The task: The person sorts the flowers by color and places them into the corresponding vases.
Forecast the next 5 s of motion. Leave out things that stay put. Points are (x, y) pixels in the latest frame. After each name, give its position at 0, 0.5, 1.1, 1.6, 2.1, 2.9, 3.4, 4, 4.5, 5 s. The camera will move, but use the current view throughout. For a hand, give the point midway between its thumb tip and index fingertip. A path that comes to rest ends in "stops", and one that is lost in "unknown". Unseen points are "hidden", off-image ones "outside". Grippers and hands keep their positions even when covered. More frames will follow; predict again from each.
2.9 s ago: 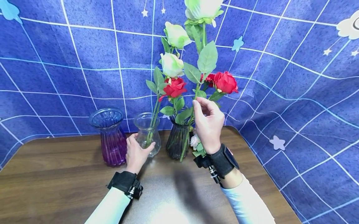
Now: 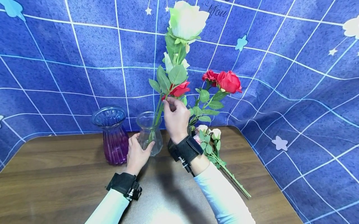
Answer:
large white-green rose: (176, 62) (174, 68) (171, 71) (172, 81) (173, 85) (192, 105) stops
left hand: (142, 138) (142, 138) (142, 138) (142, 138) (142, 139) (142, 138) (141, 139) (138, 140) (127, 142) (114, 142)
right hand: (162, 99) (159, 110) (156, 111) (155, 116) (155, 118) (160, 123) (164, 129) (183, 132) (206, 135) (217, 139)

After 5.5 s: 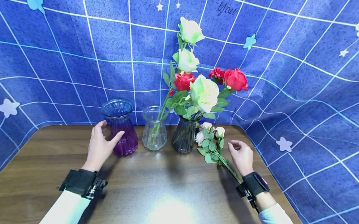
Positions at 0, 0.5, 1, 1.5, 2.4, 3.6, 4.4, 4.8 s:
pale pink peony sprig: (211, 146) (211, 146) (211, 145) (209, 145) (211, 146) (213, 146) (221, 134) (237, 123)
right hand: (226, 143) (224, 157) (220, 164) (217, 162) (218, 162) (223, 172) (228, 159) (236, 152)

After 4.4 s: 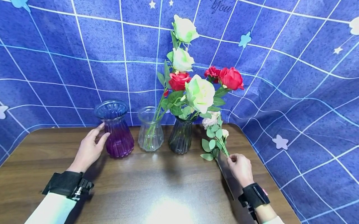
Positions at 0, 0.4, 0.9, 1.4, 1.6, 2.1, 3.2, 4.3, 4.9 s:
pale pink peony sprig: (218, 134) (233, 123) (254, 108) (258, 88) (255, 80) (231, 53) (136, 32) (117, 35) (122, 46)
right hand: (225, 159) (233, 151) (243, 139) (241, 128) (236, 124) (215, 108) (131, 81) (112, 76) (115, 82)

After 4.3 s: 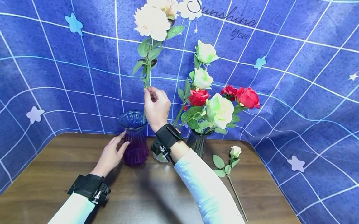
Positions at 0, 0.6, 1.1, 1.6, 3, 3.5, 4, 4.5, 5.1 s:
pale pink peony sprig: (150, 55) (152, 64) (152, 77) (154, 88) (153, 105) (151, 107) (150, 108) (143, 116) (143, 116)
right hand: (142, 89) (143, 94) (141, 104) (140, 114) (143, 116) (143, 118) (142, 118) (151, 125) (182, 146)

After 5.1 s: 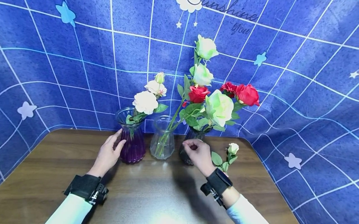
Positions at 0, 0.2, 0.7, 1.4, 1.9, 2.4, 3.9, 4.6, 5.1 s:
small cream rosebud stem: (225, 167) (225, 167) (225, 167) (227, 168) (229, 165) (240, 157) hidden (142, 68) (135, 77)
right hand: (180, 144) (193, 146) (224, 160) (225, 179) (228, 178) (236, 168) unknown

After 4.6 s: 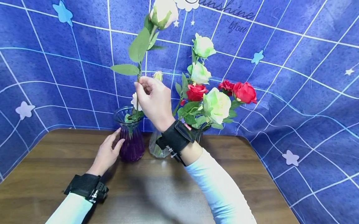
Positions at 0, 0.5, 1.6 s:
small cream rosebud stem: (140, 67) (134, 76) (133, 98)
right hand: (133, 84) (127, 92) (128, 115)

